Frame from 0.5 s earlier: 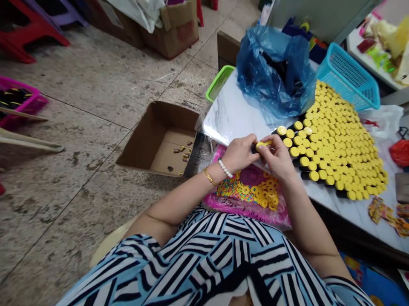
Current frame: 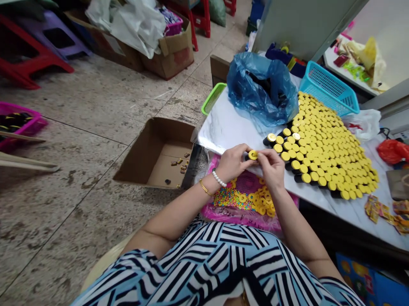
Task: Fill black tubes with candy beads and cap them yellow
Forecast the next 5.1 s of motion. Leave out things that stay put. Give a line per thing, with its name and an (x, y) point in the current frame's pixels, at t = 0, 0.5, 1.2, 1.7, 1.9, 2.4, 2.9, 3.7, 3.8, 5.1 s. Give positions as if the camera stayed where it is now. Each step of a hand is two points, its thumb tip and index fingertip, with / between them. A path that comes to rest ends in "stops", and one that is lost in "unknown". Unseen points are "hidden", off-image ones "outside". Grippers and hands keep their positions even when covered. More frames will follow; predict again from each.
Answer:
black tube with yellow cap: (252, 156) (253, 152) (259, 126) (277, 131) (285, 126) hidden hidden hidden hidden hidden
cluster of yellow-capped black tubes: (326, 149) (326, 149) (326, 149) (326, 149) (336, 149) (337, 147) (339, 143) (343, 144) (341, 143) (349, 150)
left hand: (260, 159)/(258, 155) (261, 159)/(257, 154) (268, 134)/(263, 134) (291, 133)/(282, 127) (299, 129)/(288, 123) unknown
right hand: (264, 154)/(264, 153) (257, 149)/(263, 149) (289, 204)/(286, 202) (300, 202)/(304, 194) (289, 186)/(303, 173) (286, 195)/(298, 183) (302, 183)/(331, 173) (297, 170)/(314, 160) (296, 169)/(312, 160) (370, 204)/(363, 202)

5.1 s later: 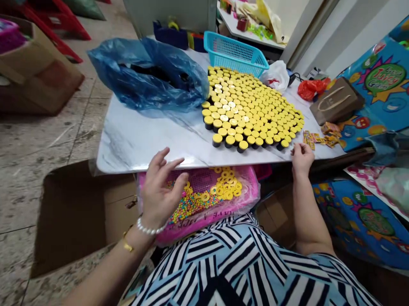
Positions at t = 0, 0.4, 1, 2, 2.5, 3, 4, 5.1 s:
pink plastic basket with candy beads: (201, 200) (201, 200) (201, 200) (198, 195) (199, 196) (200, 195) (187, 201) (186, 207)
pile of yellow plastic rings: (227, 184) (227, 184) (227, 184) (215, 184) (222, 190) (231, 191) (216, 181) (208, 184)
left hand: (195, 177)/(191, 161) (151, 200)/(141, 182) (149, 216)/(129, 206) (156, 215)/(141, 200) (164, 209)/(168, 206) (168, 215)/(171, 208) (156, 236)/(159, 225) (157, 251)/(157, 244)

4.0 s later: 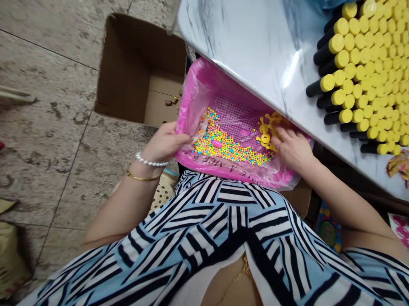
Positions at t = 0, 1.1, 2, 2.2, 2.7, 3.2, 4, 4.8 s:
pink plastic basket with candy beads: (240, 132) (236, 138) (213, 140) (212, 142) (212, 144) (220, 144) stops
pile of yellow plastic rings: (271, 131) (266, 128) (243, 140) (246, 134) (240, 139) (246, 145) (258, 150) (262, 137)
left hand: (203, 143)/(207, 134) (199, 155)/(200, 150) (167, 161)/(174, 146) (172, 163)/(180, 144) (171, 163)/(181, 145) (181, 166)/(188, 145) (182, 169)/(191, 148) (184, 167)/(192, 146)
right hand: (282, 146)/(278, 142) (271, 143)/(266, 136) (246, 151)/(244, 135) (250, 136)/(247, 130) (244, 151)/(233, 136) (256, 161)/(244, 139) (261, 142)/(258, 137) (265, 148)/(266, 143)

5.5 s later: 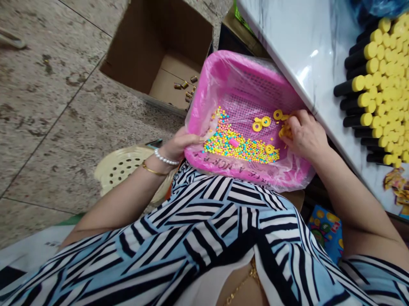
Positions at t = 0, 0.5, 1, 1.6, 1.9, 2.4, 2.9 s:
pink plastic basket with candy beads: (251, 123) (253, 123) (251, 120) (255, 122) (258, 121) (265, 118) (270, 117)
pile of yellow plastic rings: (281, 127) (276, 125) (276, 144) (293, 123) (297, 126) (298, 125) (312, 121)
left hand: (212, 142)/(220, 125) (216, 142)/(224, 131) (213, 138)/(221, 123) (216, 142)/(224, 124) (221, 139)/(228, 121) (230, 135)/(237, 118) (232, 123)/(229, 106)
right hand: (288, 136)/(291, 125) (283, 133)/(284, 121) (284, 129)/(279, 125) (283, 148)/(281, 145) (303, 136)/(299, 131) (292, 145)/(285, 138) (283, 146)/(282, 148)

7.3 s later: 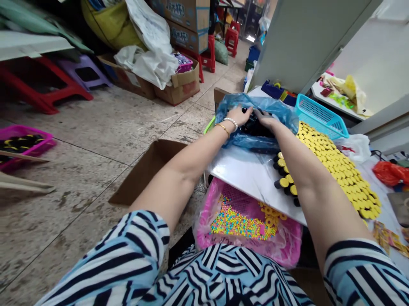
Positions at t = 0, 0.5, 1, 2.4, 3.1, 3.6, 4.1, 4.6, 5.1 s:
handful of black tubes: (254, 122) (255, 132) (254, 145) (237, 210) stops
handful of black tubes: hidden hidden hidden (257, 137) (261, 140) (263, 142) (268, 151) (236, 207) (258, 189)
left hand: (257, 109)/(246, 110) (260, 111)/(259, 116) (265, 139)/(269, 134) (265, 158)/(252, 139) unknown

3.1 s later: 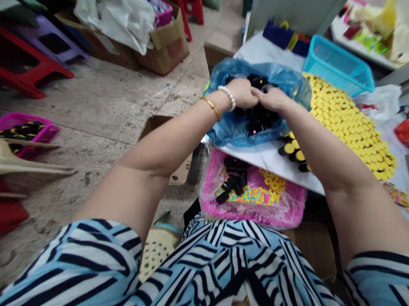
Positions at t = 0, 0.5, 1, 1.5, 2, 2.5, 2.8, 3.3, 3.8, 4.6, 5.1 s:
blue plastic bag: (257, 102) (257, 102) (257, 102) (257, 102) (257, 102) (257, 102) (257, 102) (257, 102) (257, 102) (257, 90) (261, 69)
handful of black tubes: (261, 102) (264, 105) (268, 109) (237, 177) (256, 155) (253, 120) (261, 102) (260, 181) (259, 181) (252, 178) (252, 178)

